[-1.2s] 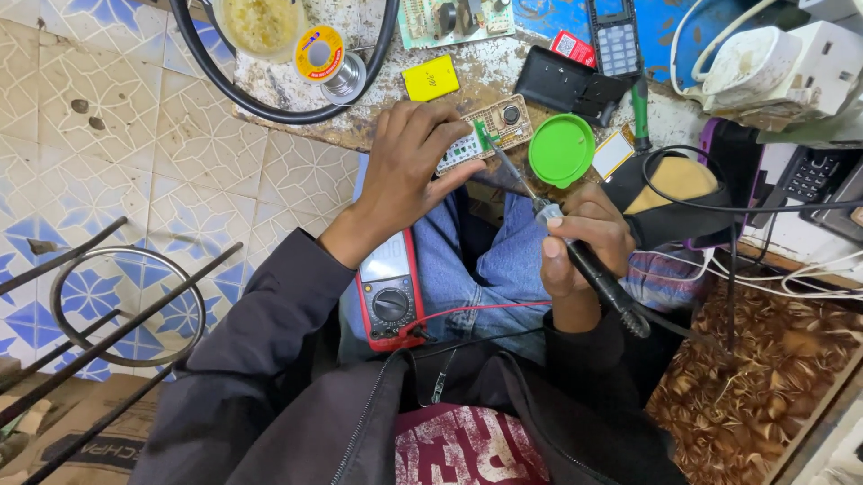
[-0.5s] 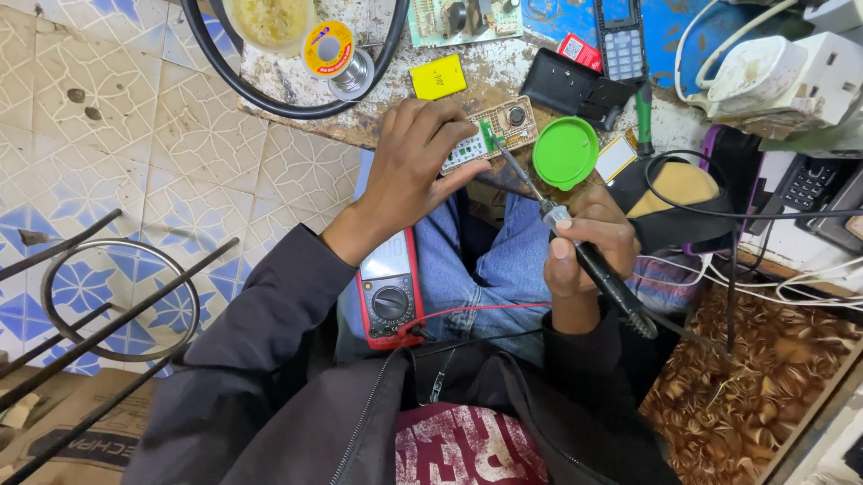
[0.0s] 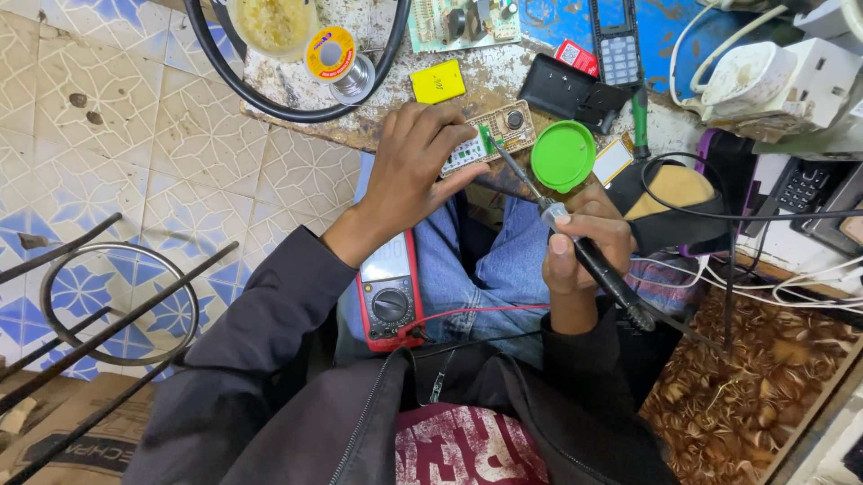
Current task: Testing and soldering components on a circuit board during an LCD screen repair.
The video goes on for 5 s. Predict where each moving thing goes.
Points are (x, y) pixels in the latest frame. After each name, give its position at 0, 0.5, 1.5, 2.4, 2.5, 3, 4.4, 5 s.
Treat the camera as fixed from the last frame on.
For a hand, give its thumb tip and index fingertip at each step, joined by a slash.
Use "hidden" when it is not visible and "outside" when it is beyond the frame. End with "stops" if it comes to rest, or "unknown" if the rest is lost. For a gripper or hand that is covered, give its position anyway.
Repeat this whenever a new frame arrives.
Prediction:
black-handled soldering iron: (574, 240) (577, 235) (580, 235) (583, 231) (582, 230) (585, 231) (589, 233) (594, 230)
right hand: (558, 241)/(560, 221) (561, 238)/(560, 218) (565, 238)/(562, 222) (568, 230)/(566, 215) (566, 230)/(564, 216) (572, 232)/(570, 217) (580, 232)/(577, 220) (585, 228)/(581, 218)

